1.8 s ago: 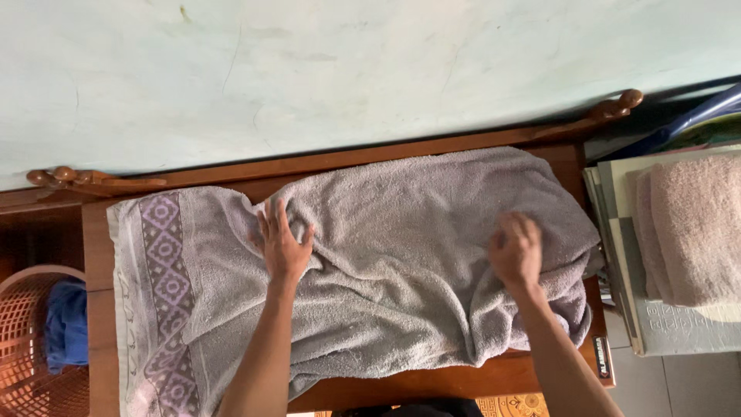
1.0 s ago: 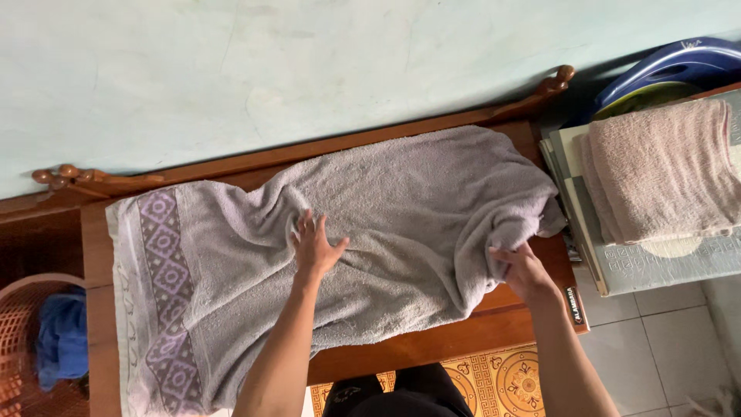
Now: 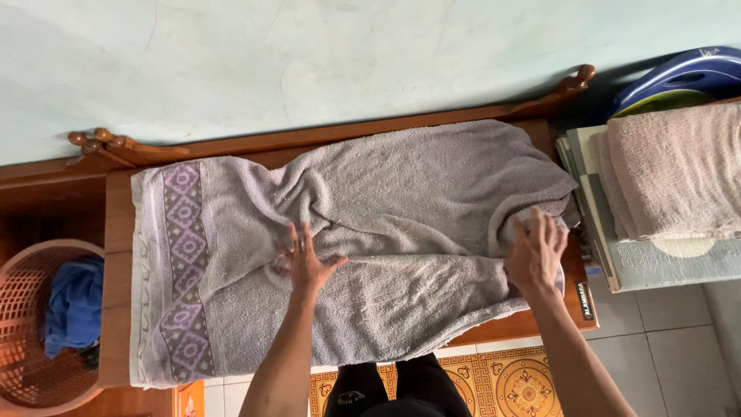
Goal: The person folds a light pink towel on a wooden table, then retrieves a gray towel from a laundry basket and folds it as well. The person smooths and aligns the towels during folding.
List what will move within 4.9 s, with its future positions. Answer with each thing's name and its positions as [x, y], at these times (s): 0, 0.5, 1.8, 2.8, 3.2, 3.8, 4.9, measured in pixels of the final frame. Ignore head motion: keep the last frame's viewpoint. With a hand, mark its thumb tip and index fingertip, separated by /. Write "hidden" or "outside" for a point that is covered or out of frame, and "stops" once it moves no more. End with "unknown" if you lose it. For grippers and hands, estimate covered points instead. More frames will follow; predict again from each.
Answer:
gray towel with purple patterned border: [359, 243] [388, 251] [380, 269] [400, 288] [394, 281] [385, 264] [426, 288]
left hand: [348, 260]/[303, 220] [355, 264]/[316, 227] [357, 262]/[340, 250] [274, 207]/[248, 193] [377, 285]/[364, 244] [268, 251]/[252, 238] [438, 341]/[413, 322]
right hand: [521, 241]/[515, 220] [523, 271]/[523, 236] [445, 212]/[439, 199] [484, 202]/[489, 187] [426, 239]/[427, 221] [436, 274]/[441, 252] [456, 226]/[448, 213]

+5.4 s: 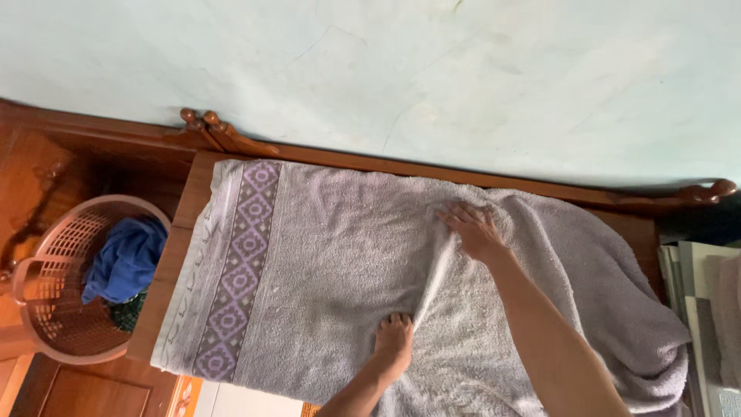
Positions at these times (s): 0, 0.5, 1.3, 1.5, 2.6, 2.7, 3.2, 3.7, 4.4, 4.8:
gray towel with purple patterned border: [428, 295] [385, 278] [381, 274] [373, 266] [416, 234] [403, 222] [408, 214] [408, 232] [443, 258] [437, 260]
left hand: [400, 347]/[400, 318] [291, 276]/[298, 254] [273, 310]/[270, 295] [254, 266]/[251, 248] [208, 195]/[200, 181] [188, 175]/[150, 157] [252, 232]/[242, 216] [251, 262]/[233, 258] [294, 277]/[300, 234] [262, 135]/[229, 112]
right hand: [461, 236]/[439, 212] [440, 244]/[428, 233] [474, 213]/[472, 207] [528, 194]/[520, 184] [589, 168]/[572, 149] [596, 164]/[586, 111] [612, 170]/[607, 142] [603, 237]/[592, 230] [599, 253]/[580, 230] [626, 121]/[634, 113]

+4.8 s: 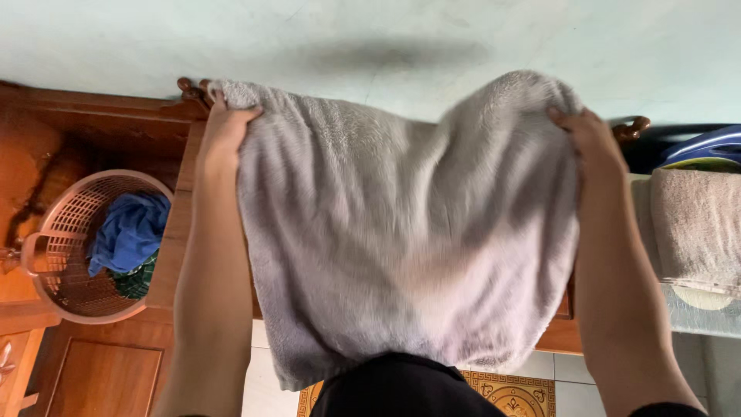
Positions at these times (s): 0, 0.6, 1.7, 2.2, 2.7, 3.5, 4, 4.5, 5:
gray towel with purple patterned border: [405, 232] [383, 212] [379, 203] [385, 190] [383, 186] [381, 174] [393, 182] [391, 179] [375, 185]
left hand: [255, 109]/[223, 88] [304, 219]/[280, 200] [276, 167]/[249, 160] [273, 207]/[255, 197] [287, 184]/[263, 180] [288, 202]/[276, 200] [276, 219]/[275, 220] [260, 223]/[250, 231] [292, 216]/[291, 230]
right hand: [557, 117]/[565, 113] [488, 242]/[516, 231] [489, 174]/[506, 163] [466, 231]/[487, 214] [461, 205]/[476, 187] [499, 216]/[510, 210] [501, 234]/[509, 239] [505, 224]/[516, 220] [499, 226]/[501, 233]

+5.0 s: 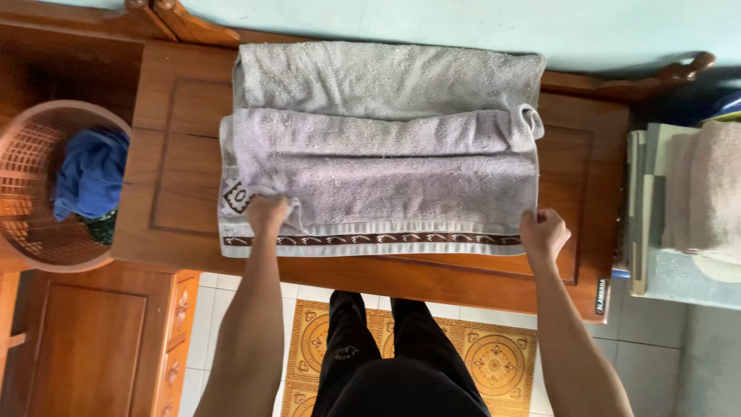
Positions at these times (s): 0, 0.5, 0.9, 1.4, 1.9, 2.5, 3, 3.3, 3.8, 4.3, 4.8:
gray towel with purple patterned border: [384, 148] [387, 144] [387, 138] [396, 163] [409, 191] [412, 194] [408, 191] [407, 185] [451, 54] [427, 205] [421, 222]
left hand: [284, 187]/[283, 203] [242, 223]/[238, 224] [245, 235]/[233, 236] [267, 220]/[257, 228] [280, 159]/[260, 162] [280, 150]/[268, 158] [287, 170]/[252, 171] [265, 147]/[259, 159] outside [282, 226]/[274, 235] [296, 184]/[292, 197]
right hand: [532, 214]/[533, 221] [536, 211]/[536, 217] [525, 227]/[534, 226] [500, 234]/[502, 220] [544, 195]/[567, 201] [543, 203]/[555, 210] [526, 206]/[554, 224] [546, 197]/[544, 198] outside [561, 265]/[570, 271] [570, 223]/[592, 220]

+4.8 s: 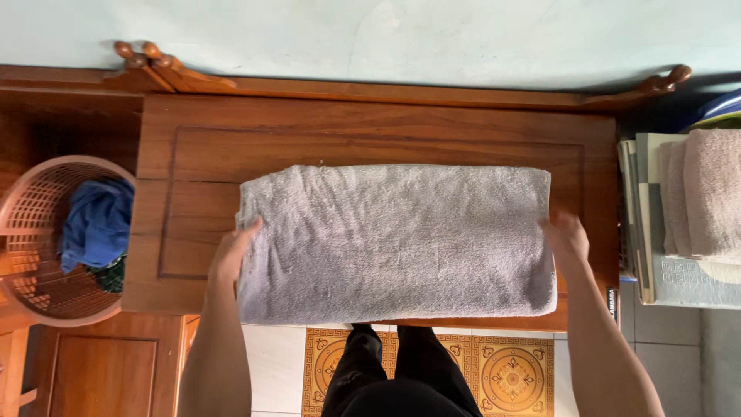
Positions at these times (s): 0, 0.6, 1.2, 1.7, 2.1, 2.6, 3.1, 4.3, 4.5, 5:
gray towel with purple patterned border: [396, 241] [385, 241] [387, 252] [391, 248] [386, 212] [384, 204] [387, 205] [396, 218] [388, 226] [400, 227]
left hand: [261, 222]/[261, 235] [250, 227]/[254, 224] [235, 197]/[228, 191] [251, 213]/[244, 211] [236, 140]/[214, 139] [260, 189]/[250, 211] [241, 200]/[237, 221] [253, 256]/[246, 247] [255, 233]/[229, 220] [248, 219]/[244, 217]
right hand: [541, 220]/[562, 215] [515, 186]/[536, 163] [533, 192]/[542, 191] [533, 210]/[532, 202] [540, 137]/[546, 124] [492, 193]/[511, 195] [512, 182]/[513, 193] [532, 258]/[536, 246] [526, 244]/[535, 234] [561, 248]/[555, 248]

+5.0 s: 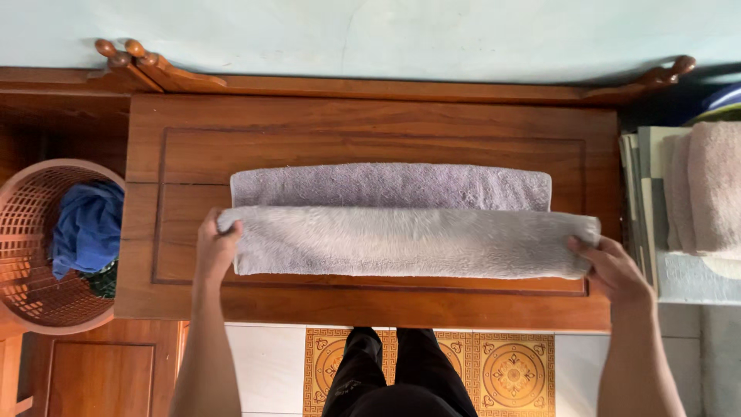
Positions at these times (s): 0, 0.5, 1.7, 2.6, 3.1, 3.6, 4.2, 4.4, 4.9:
gray towel with purple patterned border: [403, 224] [394, 220] [355, 248] stops
left hand: [242, 220]/[238, 218] [252, 205]/[229, 197] [376, 212]/[372, 183] [366, 218]/[363, 191] [276, 217]/[266, 191] [259, 221]/[258, 197] [332, 240]/[323, 214] [322, 248]/[309, 218] [278, 233]/[253, 215]
right hand: [573, 240]/[566, 240] [539, 201]/[546, 203] [389, 210]/[396, 184] [416, 207]/[423, 180] [479, 213]/[489, 182] [439, 212]/[445, 187] [363, 242]/[365, 218] [438, 252]/[452, 225] [529, 237]/[554, 217]

